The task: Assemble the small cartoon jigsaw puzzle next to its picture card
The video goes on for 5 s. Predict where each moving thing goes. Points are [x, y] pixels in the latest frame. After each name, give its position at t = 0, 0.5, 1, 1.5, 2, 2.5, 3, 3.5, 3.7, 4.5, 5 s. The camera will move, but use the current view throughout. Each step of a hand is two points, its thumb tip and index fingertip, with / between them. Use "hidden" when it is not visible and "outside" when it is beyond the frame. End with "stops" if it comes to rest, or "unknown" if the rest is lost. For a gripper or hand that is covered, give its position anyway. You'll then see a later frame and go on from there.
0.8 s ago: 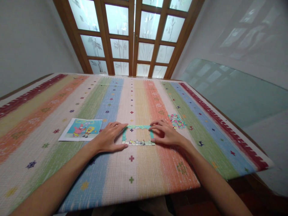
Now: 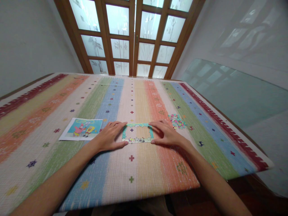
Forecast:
left hand: [126, 142]/[127, 125] [126, 140]/[126, 123] [126, 137]/[126, 123] [126, 138]/[127, 123] [126, 137]/[127, 124] [118, 127]/[112, 134] [119, 136]/[111, 144] stops
right hand: [152, 143]/[147, 126] [152, 136]/[149, 130] [152, 138]/[147, 128] [152, 138]/[147, 129] [151, 139]/[146, 129] [173, 124]/[170, 118] [168, 128]/[166, 124] [166, 120]/[163, 119] [162, 121]/[162, 121] [184, 120]/[180, 120] [183, 121]/[181, 121]

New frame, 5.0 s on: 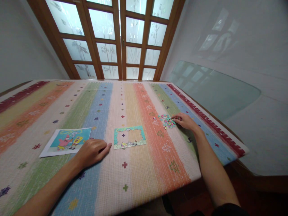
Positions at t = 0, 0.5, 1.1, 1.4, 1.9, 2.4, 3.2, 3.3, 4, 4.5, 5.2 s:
yellow patterned jigsaw piece: [172, 118] [174, 114] [159, 121] [149, 131] [151, 130] [155, 125] stops
teal jigsaw piece: hidden hidden hidden hidden hidden hidden [175, 123] [176, 123] [143, 136] [141, 137] [140, 138]
right hand: [173, 120]/[171, 120] [174, 116]/[174, 114] [160, 121]/[160, 120] [149, 129]/[149, 130] [150, 128]/[149, 130] [158, 123]/[155, 124] [174, 124]/[176, 124] [174, 123]/[177, 124] [144, 136]/[144, 137] [143, 136]/[143, 139] [141, 137]/[142, 138]

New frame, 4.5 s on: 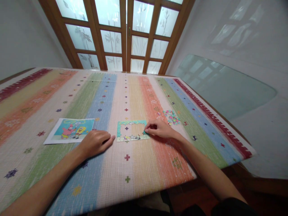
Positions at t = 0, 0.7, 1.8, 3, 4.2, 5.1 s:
right hand: [146, 131]/[146, 133] [145, 132]/[146, 133] [145, 133]/[147, 133] [181, 120]/[182, 123] [183, 122]/[183, 121] [179, 119]/[178, 120]

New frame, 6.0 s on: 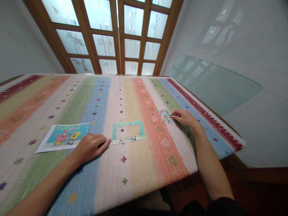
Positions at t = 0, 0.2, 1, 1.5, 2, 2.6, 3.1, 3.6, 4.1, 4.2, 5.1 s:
teal and yellow jigsaw piece: hidden hidden hidden hidden hidden hidden [167, 111] [166, 112] [138, 132] stops
right hand: [172, 117]/[171, 118] [172, 116]/[172, 118] [172, 115]/[172, 116] [162, 117]/[163, 118] [168, 115]/[165, 114] [173, 114]/[168, 115] [169, 113]/[166, 112] [167, 111]/[168, 112] [140, 132]/[140, 133] [139, 133]/[139, 134] [139, 133]/[137, 134]

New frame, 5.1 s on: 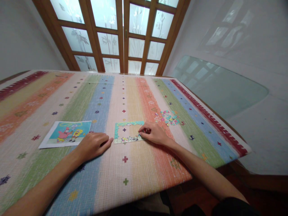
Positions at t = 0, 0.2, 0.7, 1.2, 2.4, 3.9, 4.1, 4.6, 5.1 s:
yellow and white jigsaw piece: hidden hidden hidden [167, 124] [167, 124] [149, 128] [142, 132] [136, 133] [135, 134]
right hand: [141, 134]/[140, 135] [141, 134]/[139, 135] [143, 130]/[141, 131] [144, 135]/[141, 137] [168, 122]/[169, 124] [151, 128]/[150, 128] [143, 132]/[142, 133] [137, 132]/[135, 135] [137, 133]/[135, 136]

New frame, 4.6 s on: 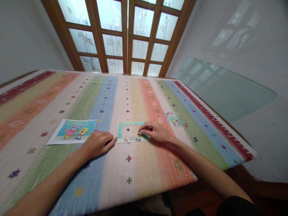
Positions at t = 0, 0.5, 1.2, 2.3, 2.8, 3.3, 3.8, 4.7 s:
left hand: [116, 139]/[107, 146] [116, 139]/[107, 146] [118, 140]/[118, 139] stops
right hand: [140, 132]/[139, 135] [140, 133]/[138, 136] [139, 135]/[139, 136] [142, 131]/[140, 134] [142, 133]/[143, 134] [140, 133]/[144, 134] [153, 124]/[152, 124] [159, 125]/[160, 124]

